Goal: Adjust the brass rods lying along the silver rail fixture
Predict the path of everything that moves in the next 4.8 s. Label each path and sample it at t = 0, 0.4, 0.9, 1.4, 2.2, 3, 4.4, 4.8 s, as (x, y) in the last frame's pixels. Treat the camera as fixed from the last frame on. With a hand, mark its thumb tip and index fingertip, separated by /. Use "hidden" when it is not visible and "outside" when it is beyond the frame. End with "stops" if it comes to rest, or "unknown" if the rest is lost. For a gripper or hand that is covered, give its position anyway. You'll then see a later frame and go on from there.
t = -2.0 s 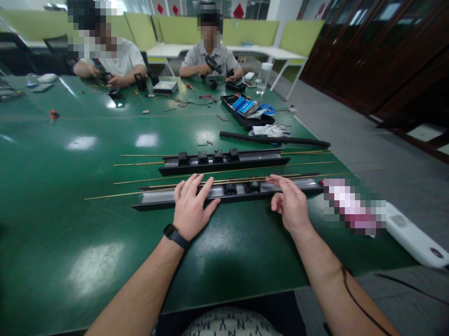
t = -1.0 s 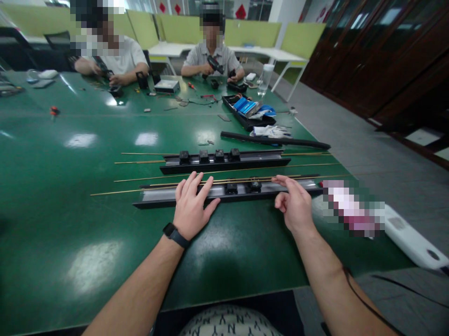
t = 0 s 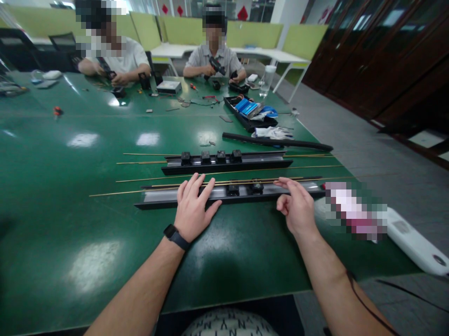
long thin brass rod: (237, 181) (233, 182) (230, 182) (227, 182) (220, 183) (211, 183) (206, 184) (202, 185)

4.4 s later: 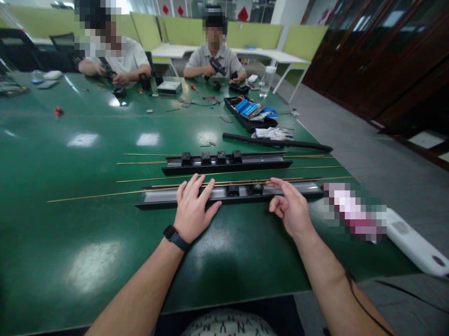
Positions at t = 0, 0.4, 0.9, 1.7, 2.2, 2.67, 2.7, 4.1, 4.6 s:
long thin brass rod: (206, 185) (202, 186) (200, 185) stops

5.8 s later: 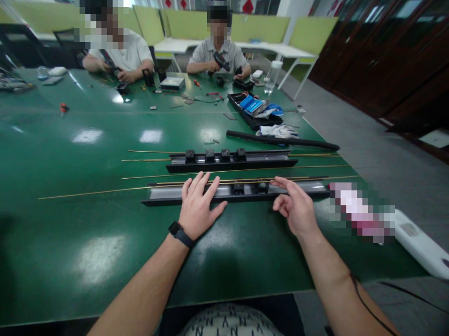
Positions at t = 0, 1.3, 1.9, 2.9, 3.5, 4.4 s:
long thin brass rod: (199, 184) (191, 184) (185, 185) (186, 184) (189, 184) (191, 184)

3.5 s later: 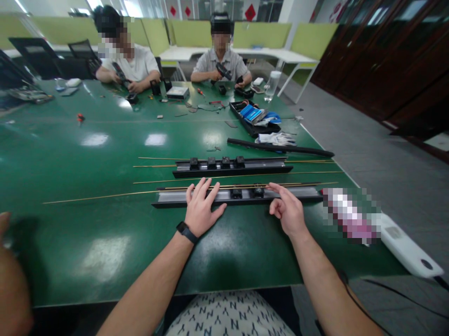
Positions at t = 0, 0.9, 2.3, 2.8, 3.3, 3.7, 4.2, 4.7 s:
long thin brass rod: (193, 189) (195, 188) (182, 189) (179, 190) (175, 190) (175, 190) (172, 190) (170, 190)

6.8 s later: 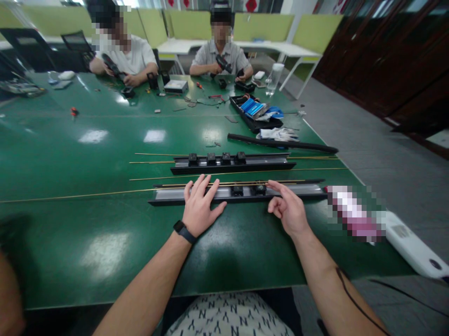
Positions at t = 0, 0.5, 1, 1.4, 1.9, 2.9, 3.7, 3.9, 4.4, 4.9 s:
long thin brass rod: (157, 189) (153, 189) (152, 189) (152, 189) (157, 188) (164, 188) (167, 188) (168, 188) (171, 187) (175, 187)
right hand: (282, 187)/(270, 181) (282, 187)/(271, 181) (286, 185)/(272, 181) (290, 183)/(277, 180) (291, 183)/(278, 181) (293, 182)/(279, 180) (288, 184)/(276, 180) (290, 183)/(277, 180) stops

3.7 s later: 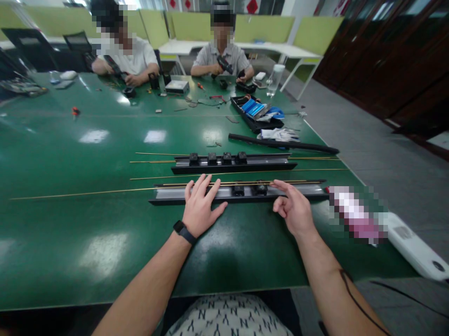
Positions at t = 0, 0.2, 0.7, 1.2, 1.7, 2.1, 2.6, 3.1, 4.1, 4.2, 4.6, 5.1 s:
long thin brass rod: (168, 188) (169, 188) (172, 187) (176, 186) (176, 187) (180, 187) (182, 187) (185, 187) (191, 186) (193, 186) stops

